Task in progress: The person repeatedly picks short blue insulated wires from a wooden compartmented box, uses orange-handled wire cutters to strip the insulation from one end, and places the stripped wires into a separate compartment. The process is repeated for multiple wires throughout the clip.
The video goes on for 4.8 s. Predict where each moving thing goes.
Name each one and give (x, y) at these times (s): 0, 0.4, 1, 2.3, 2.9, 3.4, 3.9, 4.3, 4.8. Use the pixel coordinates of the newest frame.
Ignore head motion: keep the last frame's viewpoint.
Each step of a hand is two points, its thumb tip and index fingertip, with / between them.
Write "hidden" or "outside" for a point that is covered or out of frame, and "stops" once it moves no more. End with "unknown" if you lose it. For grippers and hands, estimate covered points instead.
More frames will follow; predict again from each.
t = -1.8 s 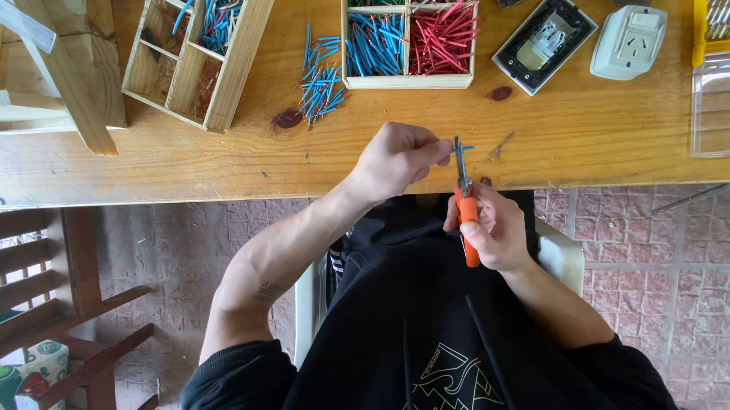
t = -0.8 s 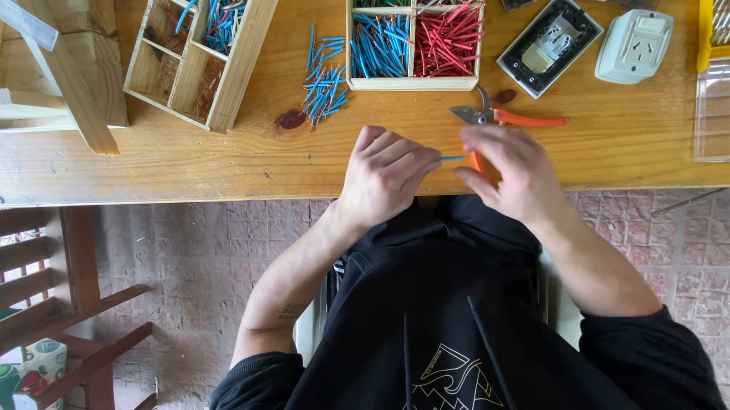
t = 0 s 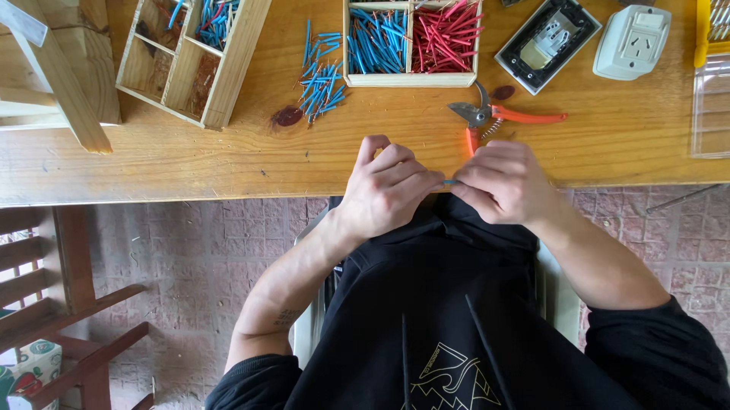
short blue insulated wire: (447, 182) (446, 186) (445, 179) (449, 165) (449, 155) (452, 154) (454, 154) (457, 156) (460, 162)
left hand: (443, 176)/(436, 179) (434, 184)/(432, 188) (433, 176)/(430, 178) (432, 154)/(431, 167) (435, 145)/(430, 158) (438, 145)/(435, 157) (439, 144)/(434, 157) (441, 148)/(439, 155) (441, 153)/(444, 163)
right hand: (452, 185)/(457, 187) (458, 179)/(479, 205) (451, 176)/(451, 174) (452, 168)/(458, 163) (462, 152)/(470, 170) (454, 151)/(459, 142) (461, 155)/(466, 170) (475, 156)/(490, 172) (463, 160)/(469, 157)

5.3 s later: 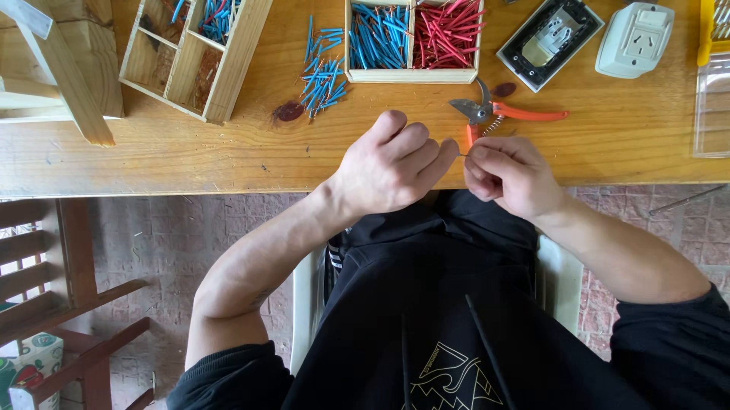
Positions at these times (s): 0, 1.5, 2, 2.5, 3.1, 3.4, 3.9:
left hand: (434, 147)/(446, 149) (320, 116)/(310, 103) (335, 75)/(347, 54) (345, 49)/(359, 36) (346, 35)/(351, 48) (352, 40)/(361, 43) (365, 21)/(369, 24)
right hand: (476, 153)/(482, 179) (403, 9)/(400, 29) (537, 123)/(527, 137) (535, 128)/(531, 132) (525, 134)/(525, 139) (525, 133)/(525, 140) (540, 130)/(536, 133)

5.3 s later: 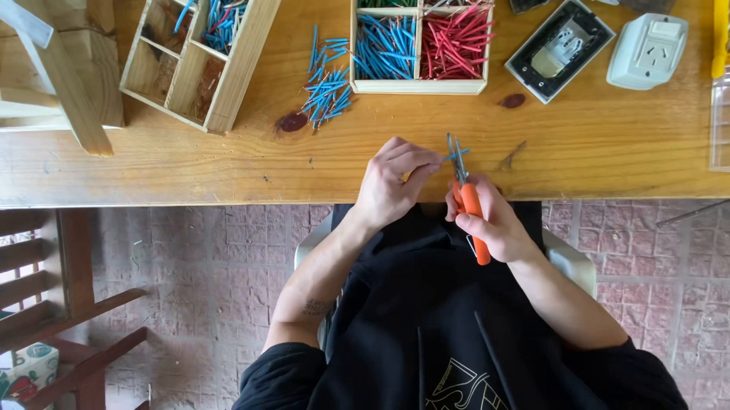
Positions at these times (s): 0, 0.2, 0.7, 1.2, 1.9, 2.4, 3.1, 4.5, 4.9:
orange-handled wire cutters: (468, 196) (469, 195) (466, 203) (463, 211) (463, 212) (460, 222) stops
short blue insulated wire: (452, 156) (454, 157) (454, 164) (454, 172) (452, 173) (452, 176) stops
left hand: (437, 165)/(440, 160) (439, 167)/(443, 164) (438, 168)/(442, 164) (448, 174)/(444, 173) (445, 171)/(444, 169) (442, 171)/(438, 193) (436, 172)/(427, 203) (437, 176)/(438, 176) (438, 177)/(436, 182)
right hand: (459, 217)/(454, 193) (459, 216)/(456, 194) (454, 225)/(453, 207) (447, 234)/(445, 216) (452, 232)/(444, 221) (448, 244)/(445, 229) stops

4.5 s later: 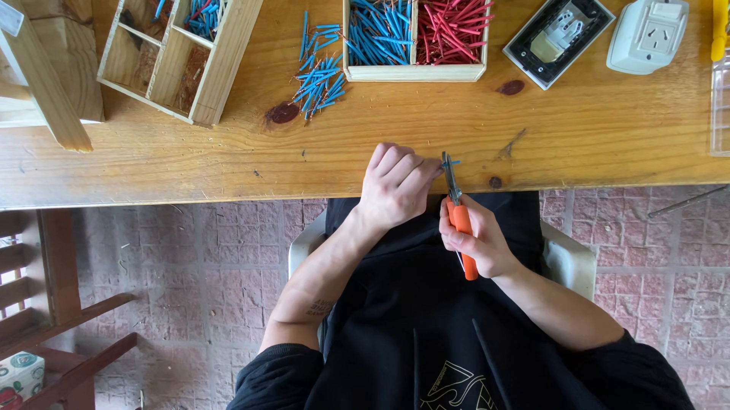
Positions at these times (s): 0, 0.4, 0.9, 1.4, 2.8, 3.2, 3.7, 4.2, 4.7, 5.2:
orange-handled wire cutters: (459, 213) (459, 217) (463, 211) (454, 216) (505, 107) (513, 108) stops
short blue insulated wire: (446, 164) (448, 168) (451, 162) (442, 169) (433, 147) (439, 154) (451, 179) stops
left hand: (437, 166)/(437, 166) (438, 166)/(435, 172) (447, 169)/(443, 160) (434, 170)/(439, 183) (422, 150)/(427, 140) (431, 157)/(433, 148) (448, 179)/(442, 181) (446, 182)/(439, 194) stops
right hand: (447, 236)/(442, 222) (448, 241)/(444, 226) (452, 236)/(444, 221) (445, 233)/(441, 219) (469, 137)/(540, 79) (469, 138)/(487, 112) (462, 167)/(466, 192) (462, 177)/(462, 188) stops

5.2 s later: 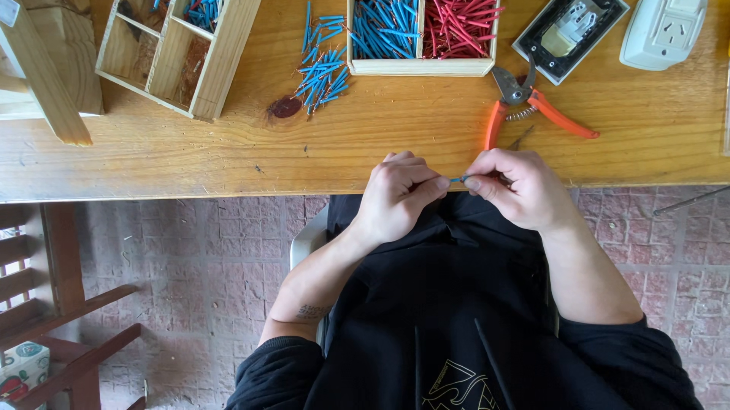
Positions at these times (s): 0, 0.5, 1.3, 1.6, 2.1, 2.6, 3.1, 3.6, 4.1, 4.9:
short blue insulated wire: (454, 180) (453, 178) (449, 176) (450, 172) (453, 174) (453, 174) (451, 172) (448, 178) (442, 169) (402, 145)
left hand: (446, 178)/(443, 195) (442, 176)/(442, 195) (442, 171)/(444, 190) (442, 172)/(433, 191) (448, 174)/(439, 179) (446, 174)/(439, 187) (438, 172)/(436, 189) (441, 178)/(439, 198) (445, 170)/(442, 159) (400, 142)/(400, 165)
right hand: (468, 178)/(469, 182) (468, 176)/(469, 174) (465, 170)/(464, 168) (463, 171)/(468, 168) (468, 163)/(468, 195) (466, 165)/(461, 182) (466, 166)/(460, 172) (462, 178)/(464, 168) (463, 157)/(462, 191) (482, 149)/(482, 146)

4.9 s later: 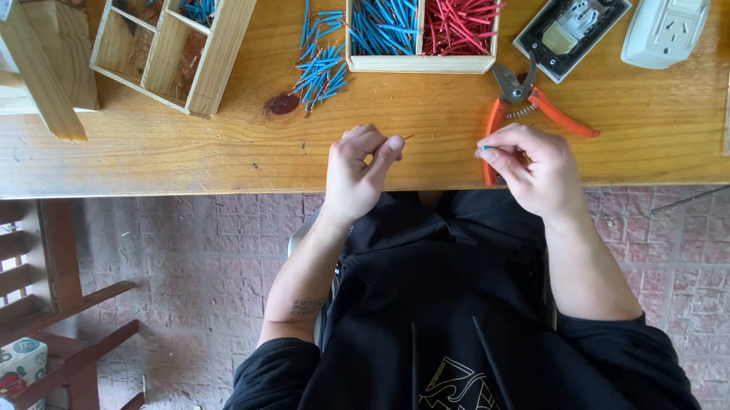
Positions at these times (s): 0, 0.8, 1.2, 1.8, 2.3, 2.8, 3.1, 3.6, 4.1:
short blue insulated wire: (400, 141) (414, 139) (381, 112) (369, 83) (383, 89) hidden hidden hidden hidden
left hand: (398, 138)/(398, 161) (417, 148)/(419, 143) (379, 120)/(383, 112) (279, 42)/(272, 27) (356, 92)/(356, 78) (308, 68)/(297, 51) (382, 39)/(391, 0) (302, 16)/(307, 14) (349, 40)/(347, 24)
right hand: (481, 146)/(481, 143) (428, 125)/(429, 142) (396, 103)/(394, 114) (387, 81)/(377, 77) (401, 88)/(392, 80) (487, 103)/(484, 88) (530, 102)/(529, 100) (551, 114)/(551, 116) (550, 117)/(553, 119)

